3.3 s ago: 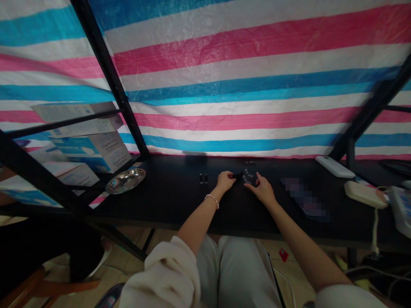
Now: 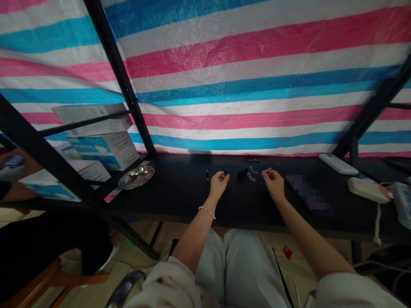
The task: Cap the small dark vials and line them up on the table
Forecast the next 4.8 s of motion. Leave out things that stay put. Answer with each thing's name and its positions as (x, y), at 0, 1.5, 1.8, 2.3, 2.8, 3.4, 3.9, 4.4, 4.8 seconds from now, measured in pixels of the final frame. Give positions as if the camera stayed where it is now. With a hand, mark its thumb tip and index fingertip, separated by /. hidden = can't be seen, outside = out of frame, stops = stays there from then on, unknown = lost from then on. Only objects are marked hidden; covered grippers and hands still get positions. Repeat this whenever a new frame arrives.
small dark vial: (207, 175) (207, 175) (207, 175) (206, 172) (217, 170) (218, 175) (215, 174) stops
small dark vial: (225, 174) (236, 174) stops
clear vial cap: (268, 170) (263, 176) (263, 176) (257, 180) stops
clear vial cap: (207, 179) (207, 179) (207, 179) (214, 176) (223, 173) (224, 175) (222, 177) (221, 178) (227, 171)
left hand: (230, 175)/(228, 176) (238, 177)/(238, 176) (227, 170)/(222, 162) (211, 175)/(208, 174) (223, 172)/(225, 172) (224, 177)/(226, 177) (221, 174)/(221, 177) (220, 173)/(218, 177) (219, 173)/(216, 175)
right hand: (263, 172)/(264, 172) (264, 177)/(263, 175) (264, 177)/(264, 174) (266, 176)/(265, 175) (232, 173)/(231, 167) (228, 179)/(226, 174) (227, 179)/(225, 179) (224, 181)/(222, 180) (229, 177)/(227, 176)

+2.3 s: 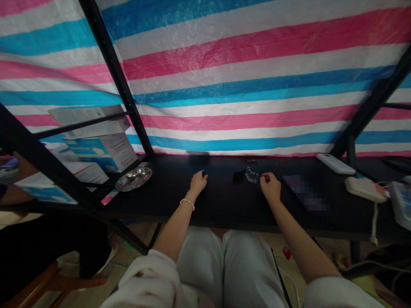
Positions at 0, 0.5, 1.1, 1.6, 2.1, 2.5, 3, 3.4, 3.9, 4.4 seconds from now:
small dark vial: (204, 174) (215, 171) (215, 176) (212, 175) (211, 175) (211, 174) (215, 176) (215, 176) (219, 176) (229, 176)
clear vial cap: (212, 177) (220, 174) (221, 176) (220, 178) (218, 179) (225, 173) (247, 166) (271, 168) (264, 173) (261, 177)
left hand: (209, 177)/(206, 175) (221, 174)/(222, 173) (222, 178)/(224, 178) (219, 175)/(219, 178) (217, 174)/(216, 178) (217, 174)/(214, 176) (220, 178)/(218, 177) (220, 179)/(218, 177) (224, 179)/(223, 179) (233, 181)/(231, 181)
right hand: (264, 177)/(263, 175) (230, 174)/(228, 168) (225, 180)/(224, 176) (224, 181)/(222, 181) (222, 182)/(220, 182) (226, 178)/(225, 177) (245, 172)/(245, 171) (267, 172)/(268, 172) (261, 177)/(262, 178) (259, 181)/(260, 181)

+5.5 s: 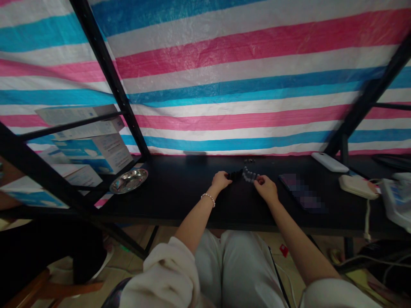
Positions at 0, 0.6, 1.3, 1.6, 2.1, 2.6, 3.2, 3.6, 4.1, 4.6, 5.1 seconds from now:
small dark vial: (229, 176) (228, 176) (209, 171) (211, 174) (213, 178) (216, 180) (219, 181) (219, 181) (222, 179) (226, 175) (228, 176)
clear vial cap: (256, 179) (255, 179) (232, 169) (222, 172) (224, 175) (222, 181) (223, 182) (224, 181) hidden hidden hidden
left hand: (231, 182)/(229, 177) (231, 180)/(229, 177) (216, 171)/(211, 169) (214, 172)/(210, 172) (216, 174)/(213, 175) (218, 177)/(218, 177) (220, 179)/(220, 178) (220, 177)/(221, 178) (230, 182)/(228, 179) stops
right hand: (255, 181)/(257, 180) (255, 180)/(258, 180) (235, 171)/(233, 167) (225, 177)/(221, 173) (226, 179)/(224, 176) (225, 182)/(225, 176) (225, 185)/(224, 176) (225, 186)/(222, 176) (228, 183)/(226, 171) (260, 173)/(260, 164) (259, 175)/(260, 170)

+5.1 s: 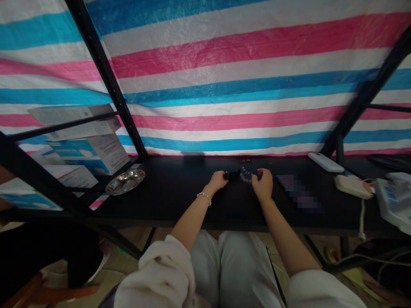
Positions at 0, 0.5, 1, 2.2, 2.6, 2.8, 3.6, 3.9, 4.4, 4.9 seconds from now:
small dark vial: hidden hidden (231, 173) (220, 170) (221, 175) (222, 176) (217, 172) (210, 170) (218, 176) (223, 176)
clear vial cap: hidden (250, 178) (250, 178) (229, 174) (227, 174) (228, 174) (217, 177) (218, 178) (218, 180) (223, 180)
left hand: (228, 182)/(226, 180) (233, 177)/(229, 174) (232, 176)/(230, 174) (222, 168)/(220, 167) (229, 174)/(226, 171) (232, 177)/(228, 176) (220, 177)/(217, 177) (217, 173)/(215, 175) (221, 182)/(217, 182) (225, 182)/(222, 180)
right hand: (256, 176)/(258, 171) (252, 176)/(253, 176) (252, 176)/(253, 176) (229, 177)/(230, 169) (235, 173)/(234, 166) (235, 172)/(234, 165) (262, 169)/(262, 165) (257, 172)/(258, 168) stops

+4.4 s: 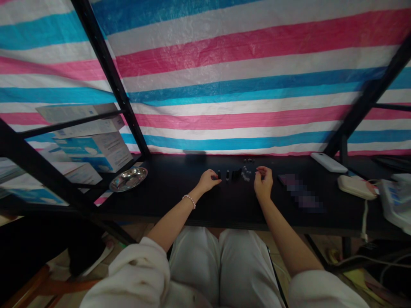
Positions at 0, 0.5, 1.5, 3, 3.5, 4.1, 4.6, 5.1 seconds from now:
small dark vial: hidden hidden hidden (234, 167) (231, 172) (231, 174) (234, 177) (236, 178)
clear vial cap: hidden hidden (250, 175) (241, 171) (238, 173) (236, 175) (238, 176) (240, 179)
left hand: (222, 181)/(218, 180) (226, 181)/(223, 179) (225, 178)/(221, 171) (231, 164)/(230, 163) (229, 171)/(228, 169) (228, 172)/(226, 172) (236, 179)/(234, 178) (239, 180)/(237, 179)
right hand: (259, 173)/(259, 168) (258, 173)/(258, 169) (251, 174)/(252, 171) (243, 175)/(242, 170) (240, 178)/(239, 177) (239, 180)/(237, 179) (239, 183)/(238, 176) (239, 185)/(239, 174)

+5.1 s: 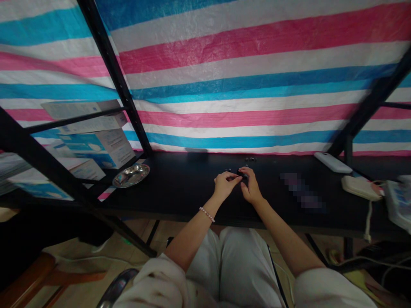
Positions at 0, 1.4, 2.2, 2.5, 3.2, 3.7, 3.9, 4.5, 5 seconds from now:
small dark vial: (238, 176) (221, 173) (222, 173) hidden hidden hidden hidden hidden hidden
small dark vial: hidden (239, 174) (239, 174) (239, 174) (239, 168) (236, 164) (234, 168) (227, 174) (233, 177)
clear vial cap: (242, 177) (221, 177) (222, 178) hidden hidden hidden hidden hidden hidden
clear vial cap: hidden hidden hidden (247, 170) (250, 170) (243, 168) (240, 172) (236, 175) (238, 177)
left hand: (241, 178)/(239, 177) (224, 179)/(221, 179) (224, 180)/(219, 171) (231, 171)/(226, 161) (241, 171)/(238, 169) (236, 162)/(234, 163) (234, 165)/(232, 166) (228, 174)/(227, 173) (236, 178)/(235, 177)
right hand: (241, 183)/(241, 172) (256, 174)/(256, 167) (249, 173)/(253, 170) (248, 172)/(250, 172) (251, 170)/(253, 171) (244, 173)/(242, 170) (241, 175)/(239, 172) (237, 180)/(234, 176) (239, 184)/(239, 171)

